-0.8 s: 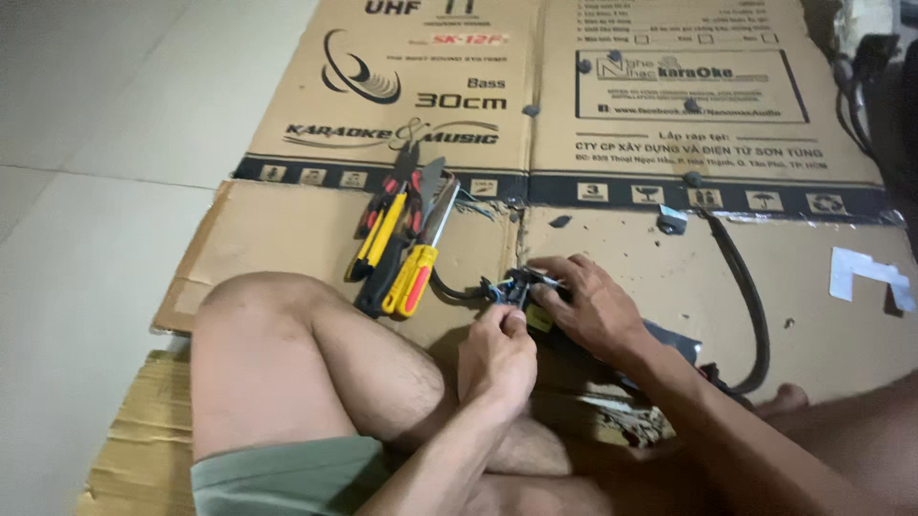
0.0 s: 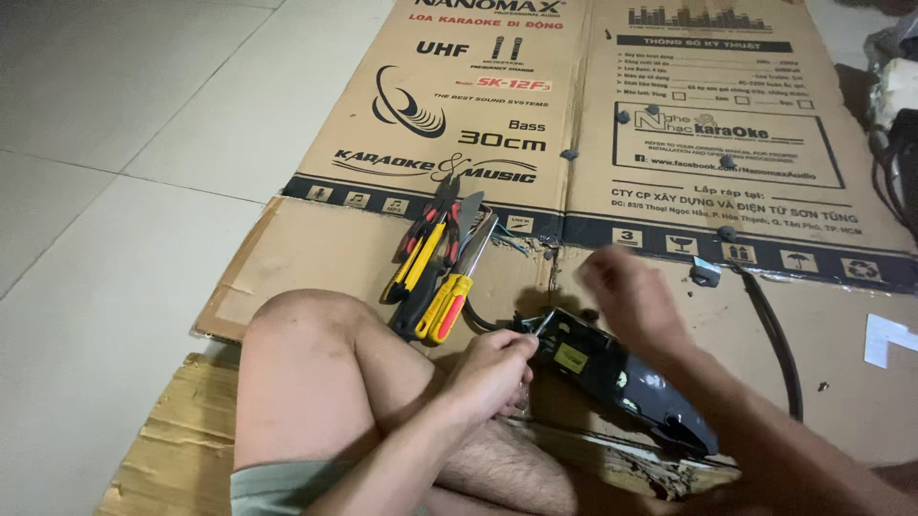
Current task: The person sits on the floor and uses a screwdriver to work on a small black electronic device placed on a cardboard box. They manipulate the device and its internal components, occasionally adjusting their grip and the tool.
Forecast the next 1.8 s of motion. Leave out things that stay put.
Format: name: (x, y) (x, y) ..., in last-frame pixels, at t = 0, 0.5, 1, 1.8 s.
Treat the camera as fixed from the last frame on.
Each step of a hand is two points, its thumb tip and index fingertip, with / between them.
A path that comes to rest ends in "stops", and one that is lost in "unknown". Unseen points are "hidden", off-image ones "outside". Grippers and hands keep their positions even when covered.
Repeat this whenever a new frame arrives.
black electronic device with exposed circuit board: (610, 378) (600, 364) (599, 346) (591, 340)
small thin metal screwdriver: (539, 331) (556, 353) (569, 348) hidden
left hand: (534, 341)/(535, 349) (545, 372)/(543, 361) (569, 363)/(577, 364) (578, 405)/(578, 380)
right hand: (589, 270)/(591, 264) (603, 415)/(637, 341) (604, 392)/(641, 329) (630, 371)/(645, 334)

